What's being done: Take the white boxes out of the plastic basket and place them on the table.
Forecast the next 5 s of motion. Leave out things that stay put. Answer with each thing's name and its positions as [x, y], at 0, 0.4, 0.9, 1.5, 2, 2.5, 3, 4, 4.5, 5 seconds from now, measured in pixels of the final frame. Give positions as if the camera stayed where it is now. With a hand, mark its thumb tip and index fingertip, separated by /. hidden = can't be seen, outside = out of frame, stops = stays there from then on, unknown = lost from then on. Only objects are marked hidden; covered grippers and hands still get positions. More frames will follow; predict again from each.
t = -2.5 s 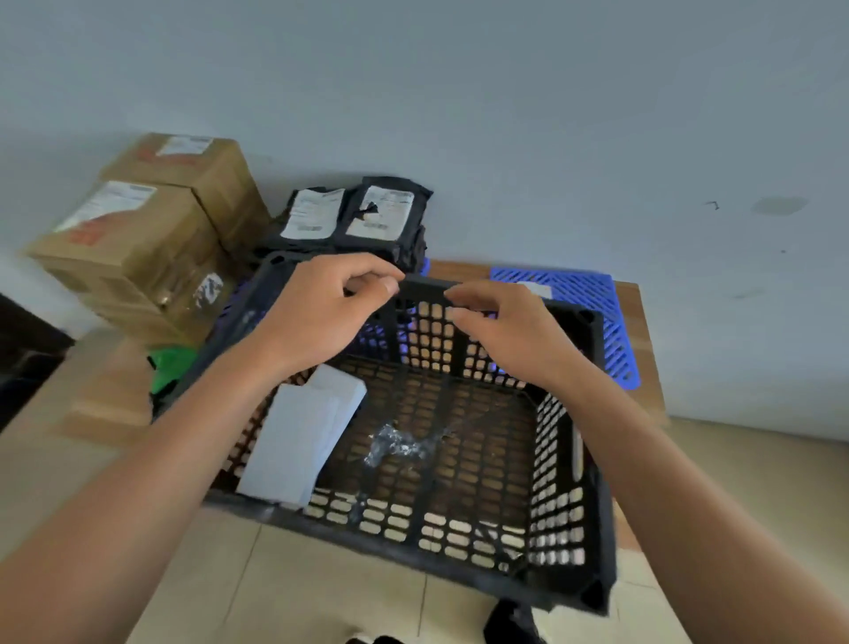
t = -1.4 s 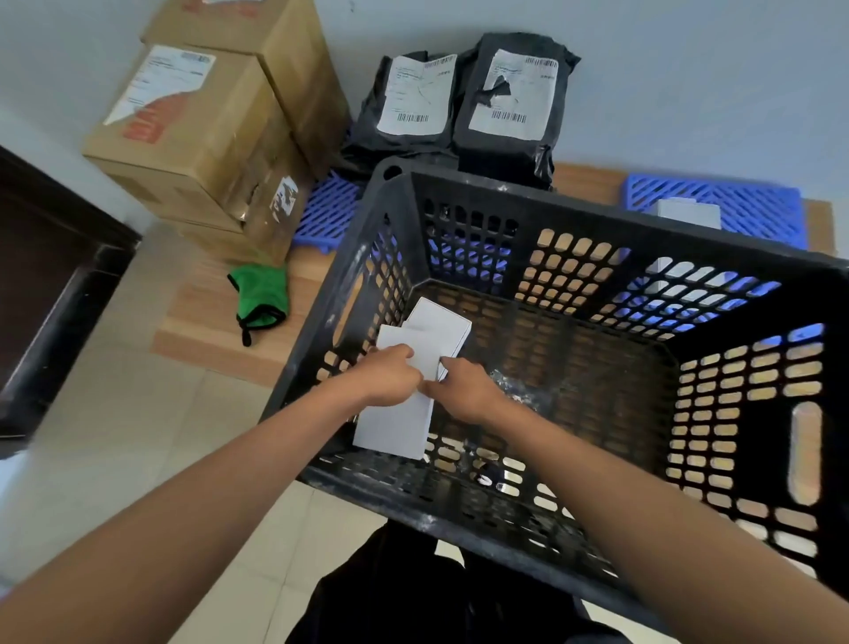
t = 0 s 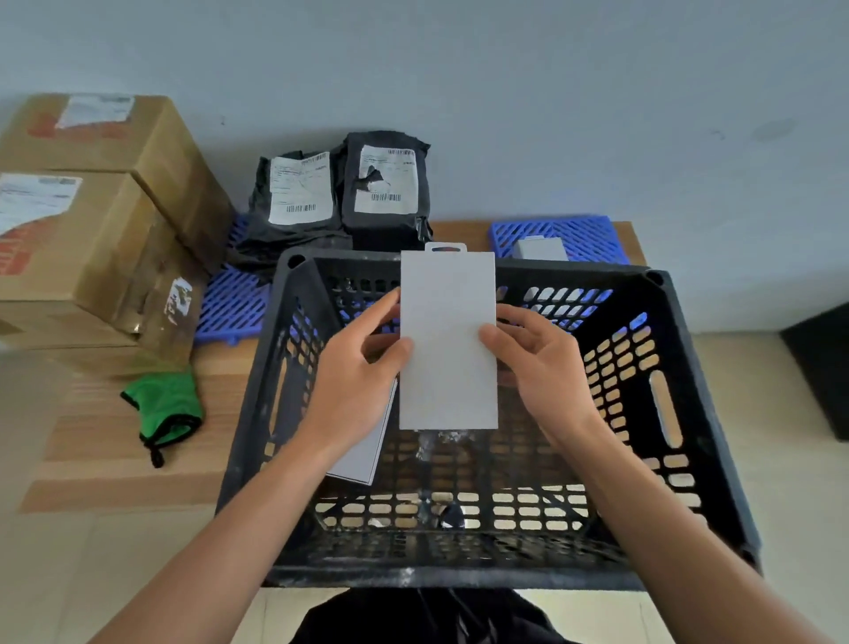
white box with hang tab: [448, 339] [563, 281] outside outside [775, 198] [707, 233] [659, 248] [640, 249] [657, 230] [657, 230]
white box with hang tab: [540, 251] [540, 251] [540, 251] [540, 251] [540, 251] [540, 251] [540, 251] [540, 251] [555, 272] [544, 273]
left hand: [406, 339]/[403, 284] [486, 274]/[489, 226] [707, 246]/[691, 193] [722, 203]/[706, 168] [666, 214]/[674, 210] [620, 242]/[612, 244] [599, 271]/[583, 267] [566, 249]/[551, 246] [545, 264]/[527, 268] [538, 275]/[521, 273]
right hand: [486, 328]/[488, 306] [578, 286]/[581, 258] [812, 251]/[809, 229] [801, 220]/[793, 192] [725, 233]/[720, 203] [673, 264]/[665, 239] [634, 281]/[629, 262] [620, 280]/[618, 260] [583, 286]/[566, 271] [577, 283]/[561, 264]

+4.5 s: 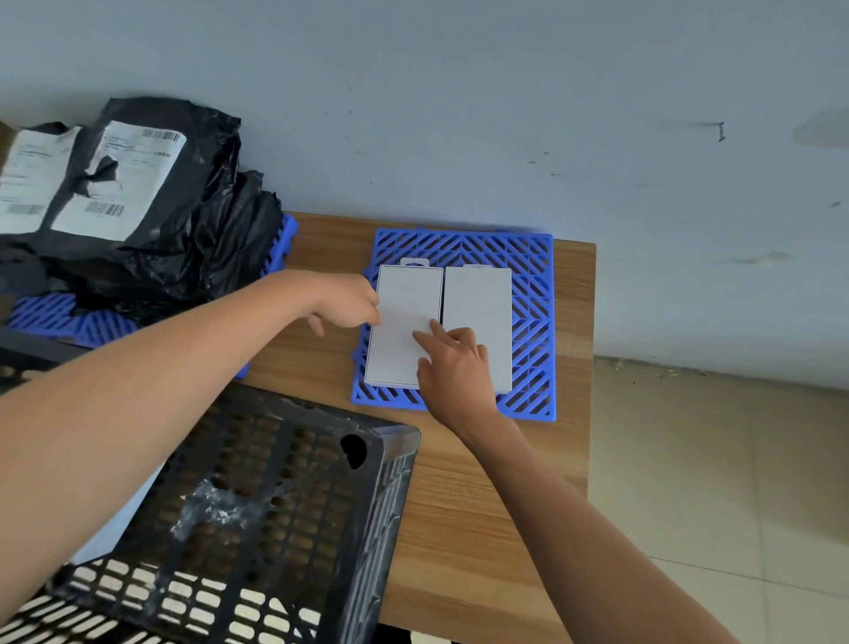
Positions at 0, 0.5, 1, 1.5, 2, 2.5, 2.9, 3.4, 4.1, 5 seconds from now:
white box with hang tab: [479, 323] [479, 323] [479, 323] [479, 323] [479, 323] [479, 323] [479, 323] [479, 323] [468, 326] [444, 316]
white box with hang tab: [403, 325] [389, 324] [391, 297] [397, 246] [403, 238] [406, 272] [398, 315] [396, 326] [396, 326] [375, 305]
left hand: [378, 315]/[374, 310] [365, 330]/[368, 315] [382, 300]/[383, 283] [408, 267]/[393, 235] [387, 241]/[398, 224] [353, 282]/[366, 291] [360, 339]/[368, 334] [353, 357]/[363, 337] [361, 352]/[389, 337] [362, 255]/[371, 248]
right hand: [429, 356]/[418, 326] [422, 350]/[418, 314] [426, 318]/[433, 273] [426, 277]/[452, 229] [421, 267]/[429, 249] [417, 311]/[436, 272] [410, 356]/[422, 316] [408, 371]/[411, 328] [465, 367]/[485, 326] [456, 364]/[465, 329]

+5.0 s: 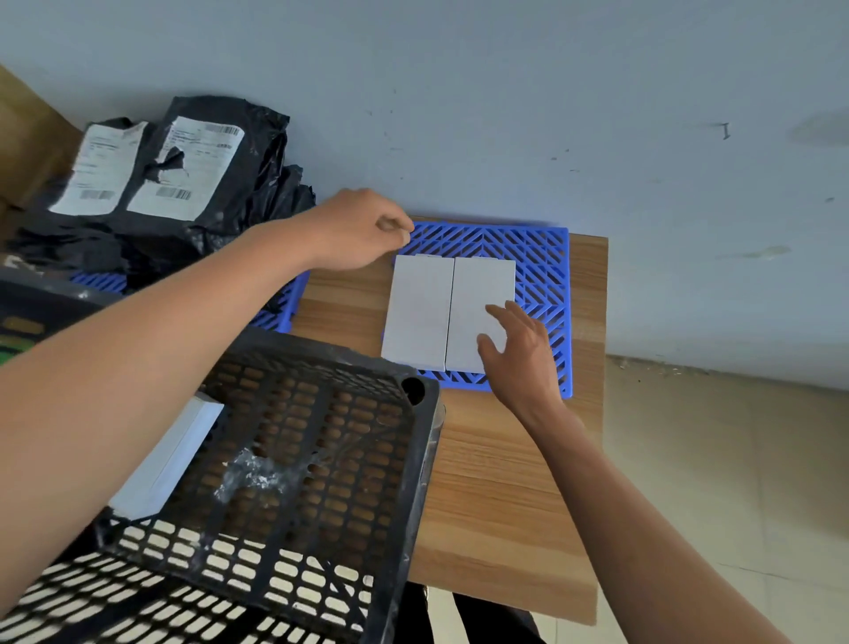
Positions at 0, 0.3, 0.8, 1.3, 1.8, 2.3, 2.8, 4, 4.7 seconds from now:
plain white box: [166, 458] [166, 458] [166, 458] [166, 458] [166, 458] [151, 445] [172, 455] [74, 466] [175, 604]
left hand: [408, 234]/[414, 230] [358, 228]/[373, 229] [30, 453]/[74, 426] outside [92, 440]/[111, 405] [129, 445]/[139, 415] [133, 455]/[151, 440] [20, 488]/[29, 427] [75, 628]/[76, 501]
right hand: [486, 338]/[493, 308] [463, 310]/[460, 277] [151, 482]/[154, 430] [52, 534]/[91, 475] [173, 473]/[203, 443] [191, 481]/[219, 446] [176, 485]/[202, 440] [67, 525]/[123, 438] outside/[233, 632]

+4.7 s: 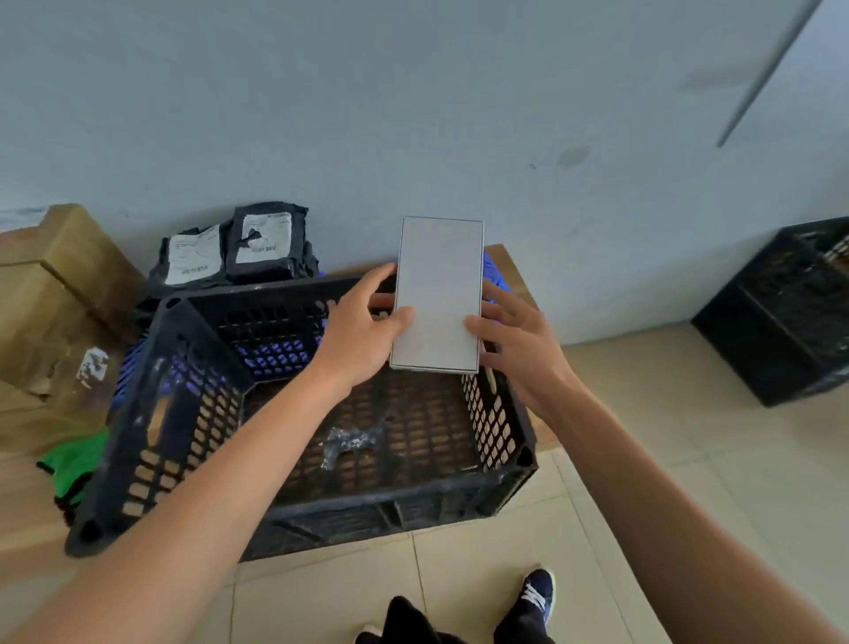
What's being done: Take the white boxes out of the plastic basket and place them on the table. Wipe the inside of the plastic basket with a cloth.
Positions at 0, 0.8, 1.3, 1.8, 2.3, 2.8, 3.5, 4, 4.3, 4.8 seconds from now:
plain white box: [439, 295] [559, 211] [536, 215] [524, 214] [516, 254] [503, 275] [496, 281] stops
left hand: [409, 307]/[397, 258] [564, 235]/[557, 207] [565, 217]/[525, 202] [534, 216]/[515, 204] [509, 269]/[500, 260] [499, 294]/[484, 285] [494, 300]/[478, 290] [508, 264]/[490, 261] [537, 212]/[520, 206] [444, 322]/[417, 303]
right hand: [466, 324]/[467, 288] [576, 231]/[595, 188] [570, 233]/[557, 197] [558, 228]/[545, 223] [545, 261]/[535, 246] [527, 283]/[519, 270] [519, 286]/[511, 276] [525, 259]/[514, 251] [544, 230]/[530, 221] [467, 318]/[443, 302]

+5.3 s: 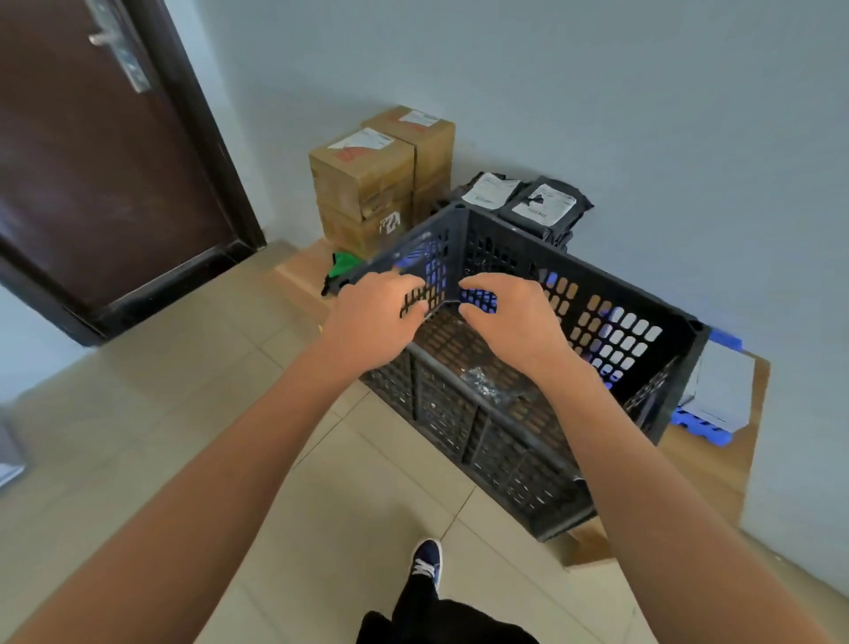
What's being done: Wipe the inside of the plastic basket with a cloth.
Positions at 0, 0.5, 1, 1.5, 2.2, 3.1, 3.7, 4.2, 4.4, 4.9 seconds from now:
green cloth with black trim: [342, 268] [342, 268] [342, 268] [342, 268] [346, 268] [333, 300] [352, 191] [439, 198] [484, 216] [477, 195]
left hand: [423, 300]/[420, 279] [347, 245]/[345, 234] [268, 209]/[277, 202] [268, 216]/[277, 216] [303, 263]/[315, 265] [295, 270]/[307, 276] [330, 205]/[342, 208] [390, 195]/[406, 194] [423, 205]/[439, 198] [444, 220]/[456, 213]
right hand: [465, 305]/[462, 281] [379, 244]/[376, 233] [304, 210]/[303, 205] [304, 234]/[312, 234] [325, 286]/[339, 271] [323, 311]/[335, 308] [331, 195]/[346, 191] [418, 197]/[437, 193] [466, 215]/[493, 208] [472, 201]/[481, 186]

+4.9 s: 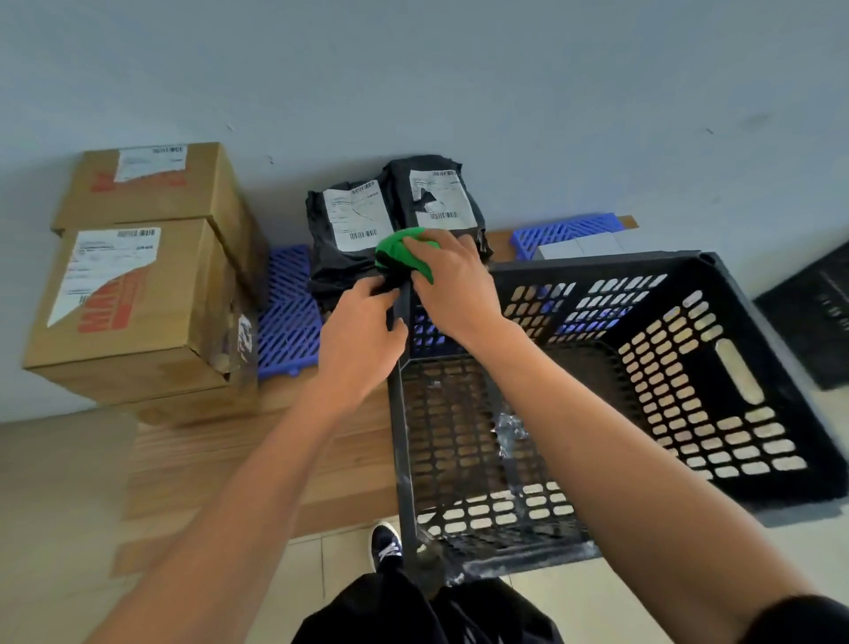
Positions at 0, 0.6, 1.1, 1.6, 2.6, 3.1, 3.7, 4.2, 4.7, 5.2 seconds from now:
green cloth with black trim: [403, 252] [531, 258] [464, 256] [612, 252] [651, 248] [677, 245] [668, 241] [724, 277] [747, 311] [795, 391]
left hand: [398, 317]/[397, 292] [394, 315]/[391, 292] [442, 298]/[430, 265] [444, 309]/[429, 272] [544, 304]/[531, 265] [601, 306]/[598, 262] [610, 305]/[602, 259] [751, 381]/[712, 347] outside/[812, 505] [785, 524]/[814, 500]
right hand: [423, 271]/[412, 240] [561, 280]/[545, 249] [491, 285]/[475, 254] [646, 279]/[628, 246] [693, 277]/[674, 237] [723, 273]/[698, 247] [712, 270]/[687, 235] [755, 298]/[743, 279] [778, 338]/[760, 321] [832, 426]/[818, 401]

